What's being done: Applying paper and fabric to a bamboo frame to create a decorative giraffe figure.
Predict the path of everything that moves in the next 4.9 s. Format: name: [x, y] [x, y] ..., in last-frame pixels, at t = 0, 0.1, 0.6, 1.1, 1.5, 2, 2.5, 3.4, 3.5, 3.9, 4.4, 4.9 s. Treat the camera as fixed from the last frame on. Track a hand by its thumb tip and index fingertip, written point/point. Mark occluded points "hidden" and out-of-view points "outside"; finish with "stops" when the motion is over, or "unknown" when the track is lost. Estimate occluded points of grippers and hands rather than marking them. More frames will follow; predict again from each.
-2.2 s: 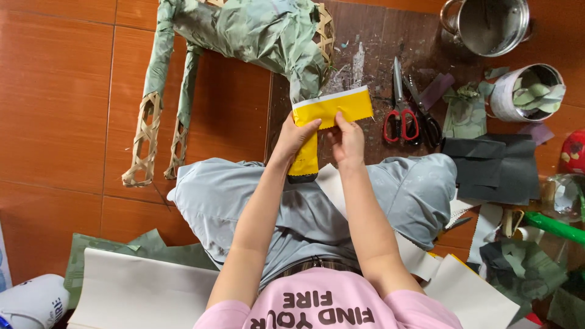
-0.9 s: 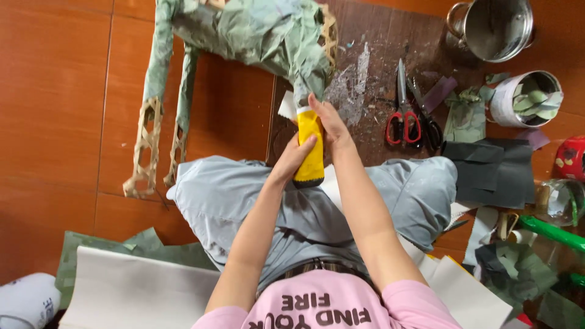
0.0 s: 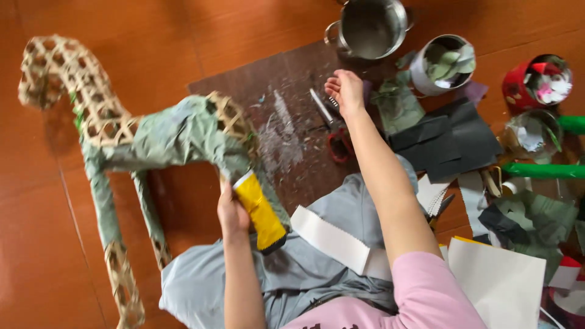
bamboo giraffe frame with green paper: [165, 139] [168, 136] [175, 133] [170, 139] [167, 141] [162, 144] [155, 141] [170, 139] stops
yellow paper strip with white backing: [250, 192] [250, 190] [251, 190] [250, 190] [249, 191] [248, 192] [248, 188] [261, 179] stops
steel glue pot: [370, 27] [370, 27] [366, 45] [351, 63] stops
wooden glue stick: hidden hidden hidden [339, 81] [352, 71] [344, 101] [341, 96] [245, 208] [243, 214] [243, 212] [244, 206] [355, 82]
left hand: [227, 182]/[232, 169] [226, 181]/[232, 167] [228, 179]/[231, 163] [227, 180]/[231, 167] [225, 183]/[231, 170] [224, 181]/[234, 172] [221, 181]/[229, 168] [223, 183]/[235, 163] [220, 184]/[235, 164] stops
right hand: [336, 70]/[332, 72] [339, 64]/[336, 64] [345, 70]/[338, 69] [366, 78]/[374, 68] [369, 94]/[366, 85] [357, 123]/[357, 112] [358, 124]/[348, 125] [283, 244]/[263, 220] [282, 252]/[262, 229] [275, 243]/[258, 223] [292, 250]/[273, 227] [357, 96]/[363, 88]

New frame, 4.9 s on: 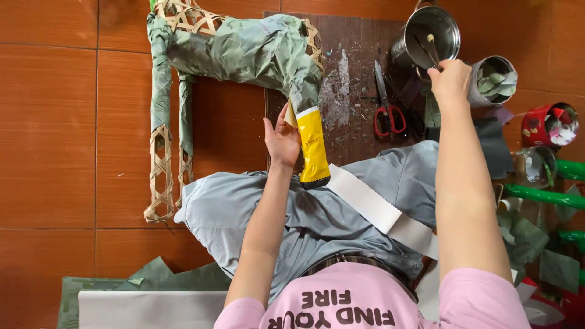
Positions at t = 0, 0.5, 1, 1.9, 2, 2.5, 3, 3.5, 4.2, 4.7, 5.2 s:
bamboo giraffe frame with green paper: [236, 50] [229, 46] [223, 51] [218, 56] [220, 57] [220, 56] [229, 54] [257, 52] [246, 60] [436, 28] [366, 31]
yellow paper strip with white backing: [308, 123] [296, 119] [296, 119] [303, 125] [305, 126] [299, 126] [307, 124] [318, 124] [382, 68] stops
wooden glue stick: [435, 55] [427, 67] stops
left hand: [263, 116]/[290, 101] [263, 118]/[291, 102] [265, 118]/[293, 102] [296, 118]/[306, 111] [298, 117]/[307, 112] [307, 121]/[310, 117] [290, 120]/[301, 114] [306, 129]/[305, 124] [157, 200]/[138, 194] [183, 144]/[185, 132] [197, 140]/[202, 127]
right hand: [429, 70]/[438, 64] [282, 128]/[292, 108] [292, 113]/[300, 107] [300, 110]/[329, 84] [301, 112]/[331, 83] [292, 103]/[327, 61] [318, 123]/[332, 105] [312, 118]/[330, 96] [315, 153]/[311, 137] [366, 136]/[369, 114] [467, 161]/[466, 164]

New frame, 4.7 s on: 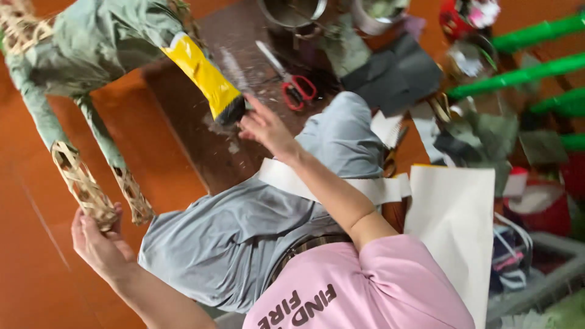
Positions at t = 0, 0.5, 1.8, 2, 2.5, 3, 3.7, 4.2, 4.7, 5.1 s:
bamboo giraffe frame with green paper: [96, 37] [104, 56] outside outside outside outside outside outside [18, 172] [38, 164]
black paper square: [379, 80] [379, 80] [379, 80] [364, 73] [355, 60] [215, 198] [218, 208] [197, 222] [185, 219] [190, 210]
left hand: [80, 218]/[82, 206] [75, 213]/[83, 196] [169, 188]/[168, 172] [182, 195]/[182, 179] [269, 233]/[281, 228] [228, 202]/[225, 194] [207, 216]/[221, 203] [202, 224]/[215, 205] [215, 205]/[214, 200] [195, 195]/[178, 201]
right hand: [245, 122]/[244, 98] [383, 83]/[384, 86] [368, 69]/[388, 57] [369, 77]/[377, 71] [366, 66]/[375, 50] [244, 175]/[233, 154] [251, 183]/[240, 163] [230, 211]/[218, 210] [207, 188]/[210, 185] [204, 186]/[207, 183]

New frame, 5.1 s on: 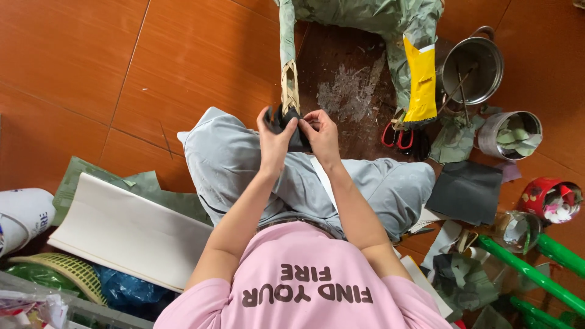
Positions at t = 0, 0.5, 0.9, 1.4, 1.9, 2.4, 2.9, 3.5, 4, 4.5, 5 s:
bamboo giraffe frame with green paper: [356, 9] [355, 12] [354, 13] [361, 9] [363, 9] [370, 19] outside outside outside outside [373, 22]
black paper square: [291, 130] [291, 130] [300, 136] [302, 137] [295, 134] [293, 132] [290, 134] [296, 135] [298, 136] [308, 140] [298, 153]
long yellow paper strip with white backing: [324, 186] [324, 186] [324, 186] [324, 186] [324, 186] [351, 185] [377, 181] [556, 101] [504, 142] [467, 115] [346, 138]
left hand: [294, 119]/[271, 108] [301, 113]/[290, 99] [304, 119]/[293, 106] [306, 121]/[302, 117] [307, 121]/[302, 115] [306, 117]/[301, 117] [305, 117]/[305, 114] [312, 121]/[314, 110] [312, 115]/[312, 118] [320, 122]/[314, 114] [266, 123]/[282, 127]
right hand: [302, 120]/[305, 120] [298, 120]/[300, 120] [322, 158]/[323, 133] [305, 136]/[311, 136] [303, 127]/[306, 124] [337, 173]/[351, 166] [351, 162]/[351, 156] [523, 66]/[526, 68] [467, 65]/[465, 54] [439, 113]/[443, 83] [303, 146]/[291, 132]

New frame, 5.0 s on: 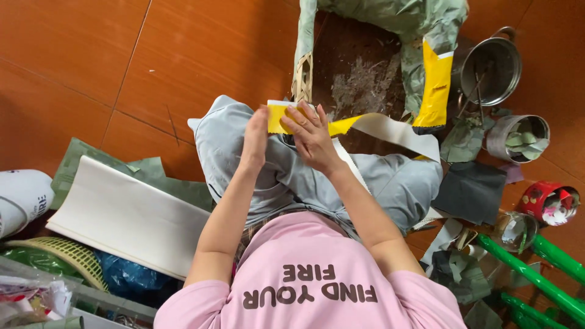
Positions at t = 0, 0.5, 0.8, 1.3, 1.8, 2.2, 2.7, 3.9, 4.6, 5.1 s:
bamboo giraffe frame with green paper: [379, 7] [381, 14] [381, 14] [378, 14] outside outside outside outside outside outside
black paper square: [291, 140] [286, 155] stops
long yellow paper strip with white backing: [352, 125] [350, 121] [354, 126] [352, 128] [356, 116] [339, 131] [250, 36] [326, 92] [250, 33] [293, 78]
left hand: [260, 106]/[277, 112] [278, 113]/[278, 120] [281, 118]/[282, 121] [304, 127]/[296, 109] [306, 127]/[293, 109] [297, 122]/[282, 98] [317, 66]/[324, 53] [302, 119]/[277, 90] [301, 40]/[296, 16] [290, 88]/[276, 75]
right hand: [298, 133]/[286, 117] [325, 129]/[319, 135] [321, 125]/[321, 118] [316, 126]/[318, 121] [301, 106]/[292, 109] [296, 103]/[287, 95] [284, 125]/[304, 100] [283, 92]/[285, 83] [281, 99]/[300, 76] [305, 83]/[303, 82]

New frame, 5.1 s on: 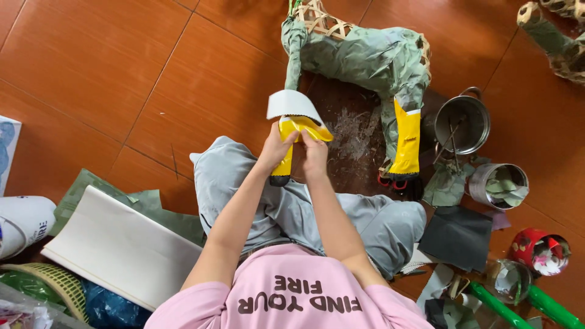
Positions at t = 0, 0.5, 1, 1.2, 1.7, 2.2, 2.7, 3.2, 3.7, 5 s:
bamboo giraffe frame with green paper: [356, 57] [364, 59] [362, 61] [368, 61] [370, 56] [364, 52] [366, 59] [365, 50] [356, 44] [373, 51]
long yellow paper strip with white backing: [297, 123] [318, 133] [284, 139] [285, 134] [324, 105] [300, 114] [291, 128] [289, 135] [295, 93] [298, 116]
left hand: [295, 132]/[284, 122] [303, 140]/[286, 118] [306, 149]/[281, 116] [292, 119]/[264, 89] [319, 102]/[309, 63] [305, 117]/[293, 111] [305, 129]/[285, 98] [309, 77]/[301, 36] [300, 90]/[289, 82] [292, 85]/[284, 55]
right hand: [308, 130]/[306, 129] [331, 143]/[323, 149] [295, 115]/[285, 121] [296, 114]/[288, 121] [308, 115]/[303, 115] [312, 114]/[308, 125] [298, 96]/[288, 100] [286, 101]/[296, 92] [304, 91]/[301, 91] [416, 116]/[418, 113]

